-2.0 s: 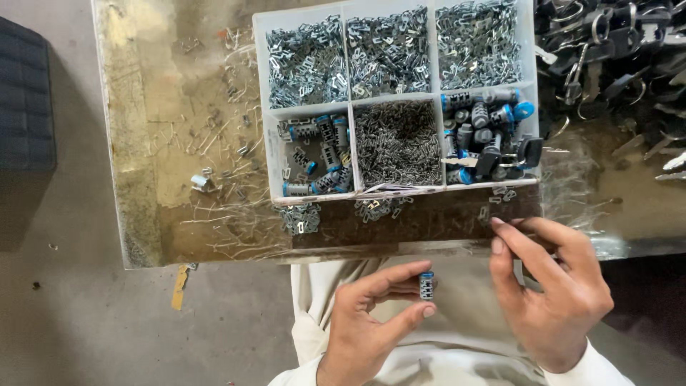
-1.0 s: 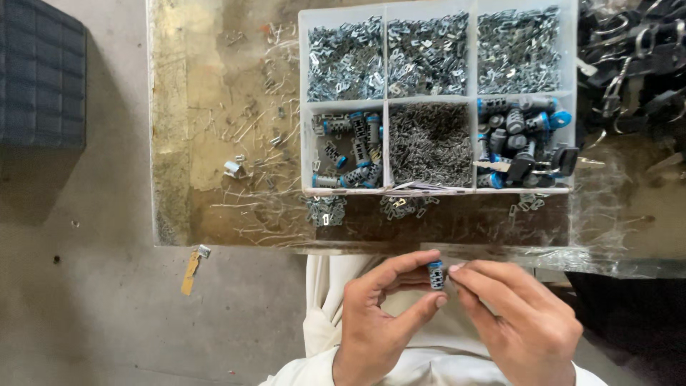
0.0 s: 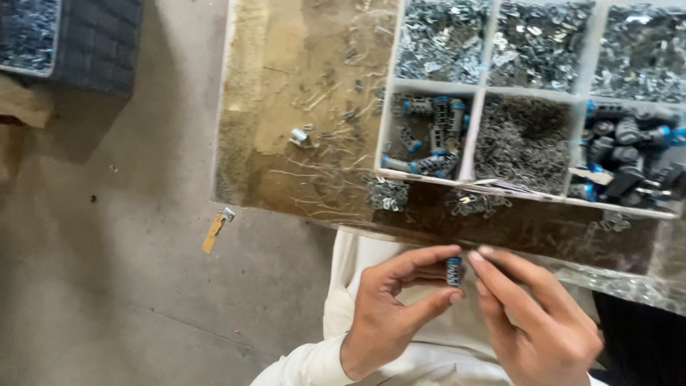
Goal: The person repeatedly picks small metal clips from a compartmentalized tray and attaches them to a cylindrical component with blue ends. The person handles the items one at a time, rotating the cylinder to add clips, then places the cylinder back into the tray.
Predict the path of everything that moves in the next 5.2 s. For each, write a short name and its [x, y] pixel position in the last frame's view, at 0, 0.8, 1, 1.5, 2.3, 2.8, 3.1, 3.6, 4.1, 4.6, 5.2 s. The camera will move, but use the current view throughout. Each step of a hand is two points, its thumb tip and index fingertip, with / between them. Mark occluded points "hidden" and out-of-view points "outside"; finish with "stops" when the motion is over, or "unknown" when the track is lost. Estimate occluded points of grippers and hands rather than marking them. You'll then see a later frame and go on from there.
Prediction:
grey lock cylinder with blue end: [453, 271] [394, 247] [392, 248] [417, 255] [463, 270] [453, 266] [454, 264] [468, 276] [473, 278] [474, 276] [484, 280]
left hand: [458, 297]/[455, 249] [403, 270]/[393, 226] [402, 270]/[393, 227] [425, 279]/[415, 233] [466, 299]/[461, 247] [458, 292]/[453, 244] [458, 290]/[451, 244] [473, 302]/[466, 252] [472, 306]/[470, 252] [478, 305]/[472, 256] [490, 309]/[483, 259]
right hand: [480, 274]/[477, 250] [421, 222]/[422, 199] [420, 213]/[425, 196] [439, 268]/[441, 249] [486, 279]/[497, 266] [490, 261]/[492, 235] [497, 254]/[505, 233] [489, 283]/[502, 265] [485, 289]/[493, 272] [588, 255]/[599, 235] [577, 270]/[594, 255]

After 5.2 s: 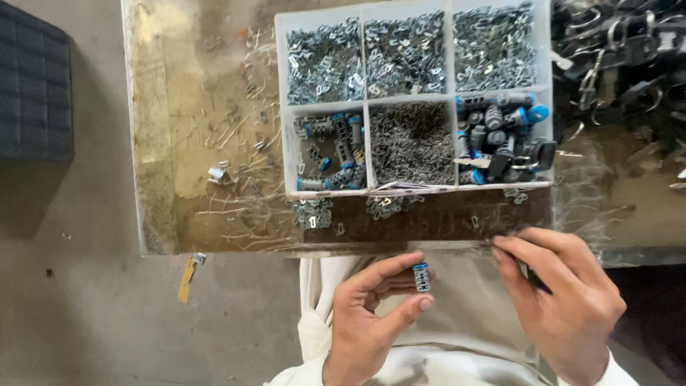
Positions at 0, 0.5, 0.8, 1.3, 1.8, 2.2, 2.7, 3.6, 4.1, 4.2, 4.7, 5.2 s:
grey lock cylinder with blue end: [319, 159] [319, 159] [319, 159] [319, 159] [319, 159] [319, 159] [319, 159] [319, 159] [319, 159] [329, 167] [388, 216] [402, 242]
black-headed keys on a ring: [513, 161] [513, 161] [513, 161] [513, 161] [513, 161] [513, 161] [513, 161] [461, 281] hidden hidden hidden hidden
left hand: [429, 304]/[419, 258] [424, 305]/[415, 259] [423, 302]/[414, 256] [428, 305]/[418, 258] [425, 304]/[416, 257] [423, 304]/[413, 255] [430, 302]/[419, 272] [415, 305]/[415, 282] [330, 207]/[321, 179] [319, 171]/[323, 150] [381, 230]/[378, 202] [407, 267]/[397, 209]
right hand: [494, 253]/[502, 237] [440, 289]/[444, 271] [434, 293]/[430, 274] [473, 253]/[481, 240] [443, 292]/[448, 279] [444, 286]/[444, 268] [445, 269]/[451, 243] [451, 276]/[443, 257] [416, 353]/[400, 333] [417, 292]/[402, 257] [425, 256]/[444, 220] [433, 225]/[441, 204]

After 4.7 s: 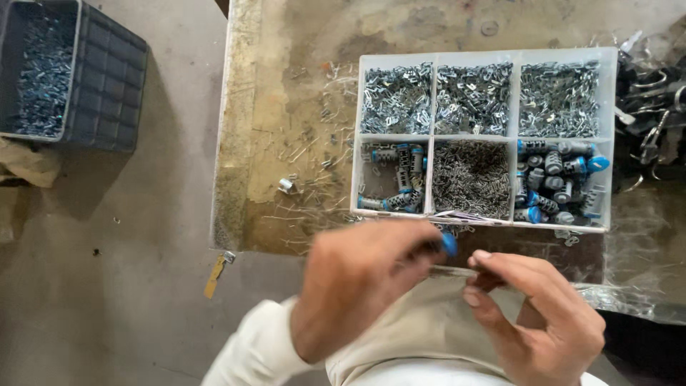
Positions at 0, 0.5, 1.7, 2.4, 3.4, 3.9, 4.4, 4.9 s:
grey lock cylinder with blue end: [439, 247] [451, 274] [482, 175] [484, 182] stops
left hand: [430, 258]/[432, 233] [453, 298]/[451, 242] [477, 206]/[488, 154] [476, 216]/[495, 160] [480, 215]/[492, 164] [481, 225]/[489, 171] [480, 217]/[492, 169] [479, 218]/[492, 166]
right hand: [467, 288]/[490, 257] [482, 261]/[491, 241] [504, 208]/[514, 193] [512, 205]/[522, 197] [505, 215]/[518, 218] [509, 219]/[523, 222] [517, 224]/[525, 222] [511, 219]/[523, 217]

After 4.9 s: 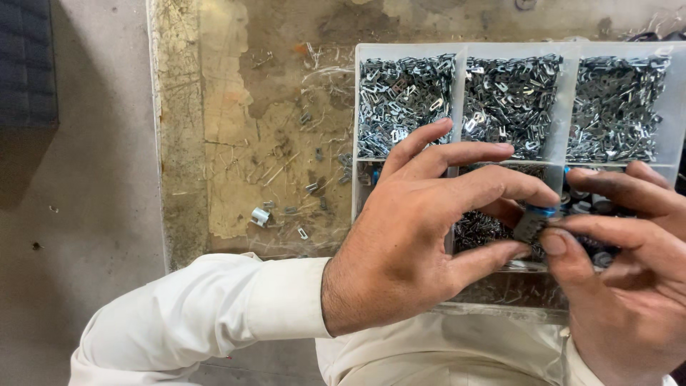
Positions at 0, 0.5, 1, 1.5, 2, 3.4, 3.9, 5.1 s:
grey lock cylinder with blue end: [534, 223] [537, 214] [532, 217] [535, 216] [532, 231] [528, 223] [530, 215] [485, 368]
left hand: [519, 259]/[547, 196] [524, 249]/[550, 182] [521, 248]/[548, 183] [523, 251]/[551, 186] [516, 261]/[554, 212] [519, 257]/[545, 195] [516, 247]/[552, 189] outside/[481, 347]
right hand: [546, 237]/[561, 234] [559, 238]/[574, 227] [536, 230]/[551, 214] [544, 237]/[560, 220] [555, 236]/[560, 234] [545, 234]/[557, 242] [545, 236]/[561, 234] outside

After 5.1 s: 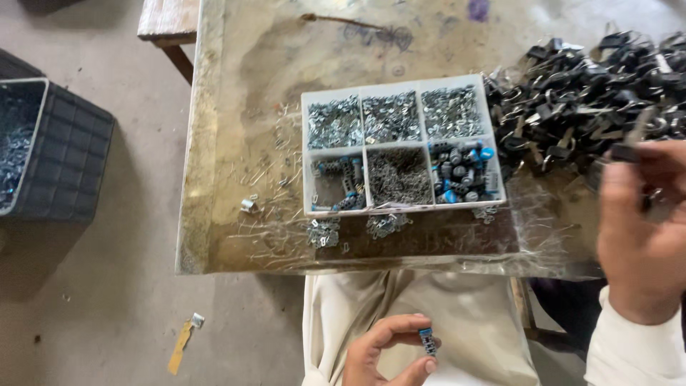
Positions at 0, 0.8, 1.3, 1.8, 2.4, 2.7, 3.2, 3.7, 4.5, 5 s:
grey lock cylinder with blue end: [428, 341] [428, 335] [422, 312] [418, 312] [416, 300] [418, 303] [413, 301] [399, 295] [414, 300] [415, 300]
black-headed keys on a ring: [632, 152] [464, 190] [468, 199] stops
left hand: [432, 362]/[423, 325] [432, 357]/[426, 319] [427, 337]/[416, 301] [424, 333]/[416, 296] [422, 321]/[412, 284] [421, 323]/[415, 283] [415, 322]/[410, 283] [406, 315]/[398, 281] [417, 321]/[410, 281] [418, 324]/[412, 282]
right hand: [627, 167]/[623, 164] [465, 196]/[471, 174] [474, 254]/[473, 233] [473, 256]/[479, 232] [433, 305]/[436, 286] [432, 305]/[435, 290] [432, 284]/[428, 266] [432, 281]/[434, 267] [426, 302]/[431, 290] [428, 300]/[427, 291]

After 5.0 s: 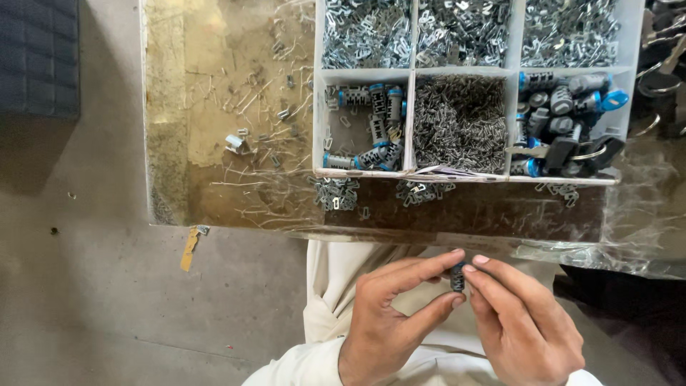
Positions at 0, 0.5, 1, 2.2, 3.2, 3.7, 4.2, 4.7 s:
grey lock cylinder with blue end: [457, 277] [463, 277] [461, 278] [460, 276] [462, 280] [391, 260] [394, 265] [426, 271]
left hand: [457, 305]/[456, 254] [462, 305]/[461, 256] [464, 305]/[460, 259] [460, 301]/[459, 254] [465, 306]/[462, 257] [397, 283]/[390, 238] [400, 289]/[388, 243] [431, 296]/[425, 246]
right hand: [472, 275]/[474, 266] [546, 256]/[546, 233] [568, 228]/[583, 206] [472, 286]/[482, 272] [473, 282]/[484, 270] [412, 258]/[405, 232] [412, 269]/[414, 250] [442, 287]/[447, 270]

